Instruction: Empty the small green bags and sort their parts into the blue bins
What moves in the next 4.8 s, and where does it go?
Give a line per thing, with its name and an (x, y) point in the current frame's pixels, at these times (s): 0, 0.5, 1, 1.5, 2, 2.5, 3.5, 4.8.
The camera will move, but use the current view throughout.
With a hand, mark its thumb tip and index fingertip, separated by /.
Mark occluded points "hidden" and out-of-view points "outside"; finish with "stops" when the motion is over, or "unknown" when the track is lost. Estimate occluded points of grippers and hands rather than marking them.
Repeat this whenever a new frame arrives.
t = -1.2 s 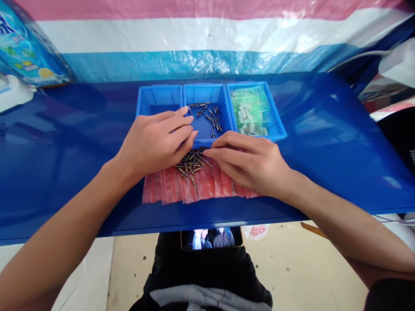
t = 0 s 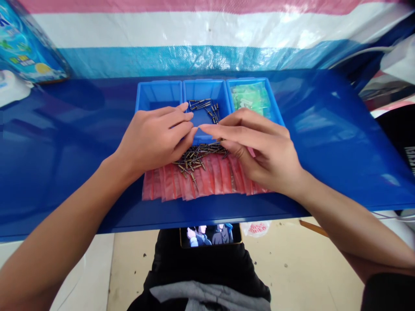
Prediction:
right hand: (228, 139)/(200, 134) (218, 146)/(218, 146) (214, 160)/(196, 159) (220, 144)/(213, 143) (211, 159)/(198, 158) (212, 163)/(202, 166) (229, 137)/(215, 124) (226, 136)/(213, 118)

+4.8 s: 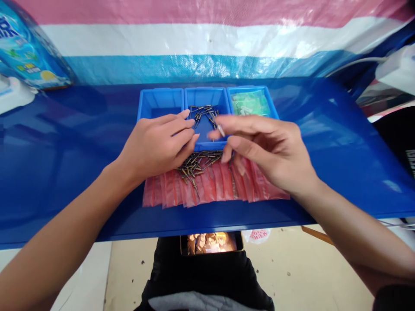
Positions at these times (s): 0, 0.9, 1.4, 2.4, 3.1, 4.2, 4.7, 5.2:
right hand: (228, 145)/(215, 127) (220, 154)/(212, 156) (214, 168)/(195, 166) (217, 162)/(204, 161) (220, 159)/(213, 159) (215, 164)/(203, 161) (225, 150)/(221, 147) (214, 168)/(201, 165)

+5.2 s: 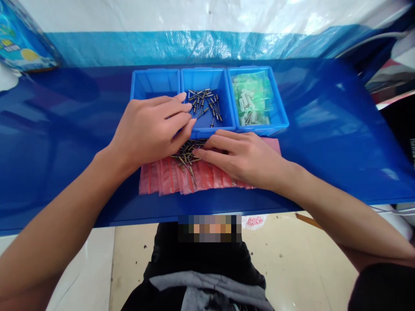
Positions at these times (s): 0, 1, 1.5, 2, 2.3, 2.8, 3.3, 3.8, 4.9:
right hand: (212, 155)/(199, 153) (212, 151)/(203, 152) (223, 131)/(219, 129) (205, 166)/(189, 161) (206, 159)/(196, 154) (231, 121)/(223, 104) (207, 158)/(196, 155) (213, 149)/(215, 156) (233, 116)/(225, 104)

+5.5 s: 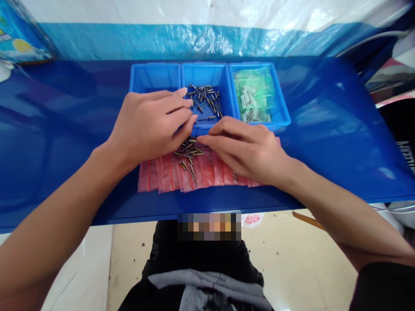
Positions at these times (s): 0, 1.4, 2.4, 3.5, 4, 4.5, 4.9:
right hand: (215, 144)/(200, 143) (210, 151)/(199, 147) (227, 122)/(229, 121) (219, 140)/(214, 120) (215, 146)/(200, 148) (213, 153)/(200, 151) (211, 153)/(204, 152)

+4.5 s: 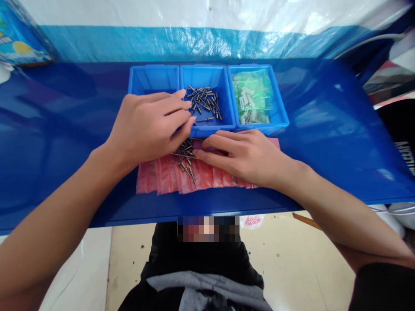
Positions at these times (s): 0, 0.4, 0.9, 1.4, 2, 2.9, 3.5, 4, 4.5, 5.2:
right hand: (211, 154)/(198, 152) (210, 154)/(203, 153) (208, 155)/(196, 153) (233, 125)/(219, 107) (215, 147)/(208, 150) (211, 152)/(195, 150) (205, 158)/(198, 158) (213, 149)/(208, 143) (202, 171)/(178, 167) (212, 148)/(201, 143)

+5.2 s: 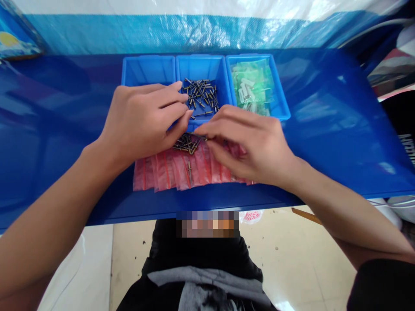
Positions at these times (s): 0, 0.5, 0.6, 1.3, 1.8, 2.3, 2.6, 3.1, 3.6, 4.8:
small metal pin: hidden hidden hidden hidden hidden hidden hidden (207, 132) (243, 89) hidden
left hand: (184, 117)/(189, 114) (186, 117)/(184, 117) (185, 117)/(185, 115) (185, 116)/(188, 113) (185, 116)/(188, 115) (187, 117)/(185, 116) (187, 115)/(186, 113) (173, 94)/(168, 95) (180, 123)/(185, 111) (185, 131)/(188, 121)
right hand: (210, 142)/(199, 137) (227, 129)/(206, 103) (211, 152)/(187, 151) (203, 155)/(201, 159) (208, 146)/(202, 155) (224, 138)/(207, 137) (202, 157)/(194, 156) (216, 130)/(198, 131) (239, 98)/(227, 89) (204, 156)/(199, 156)

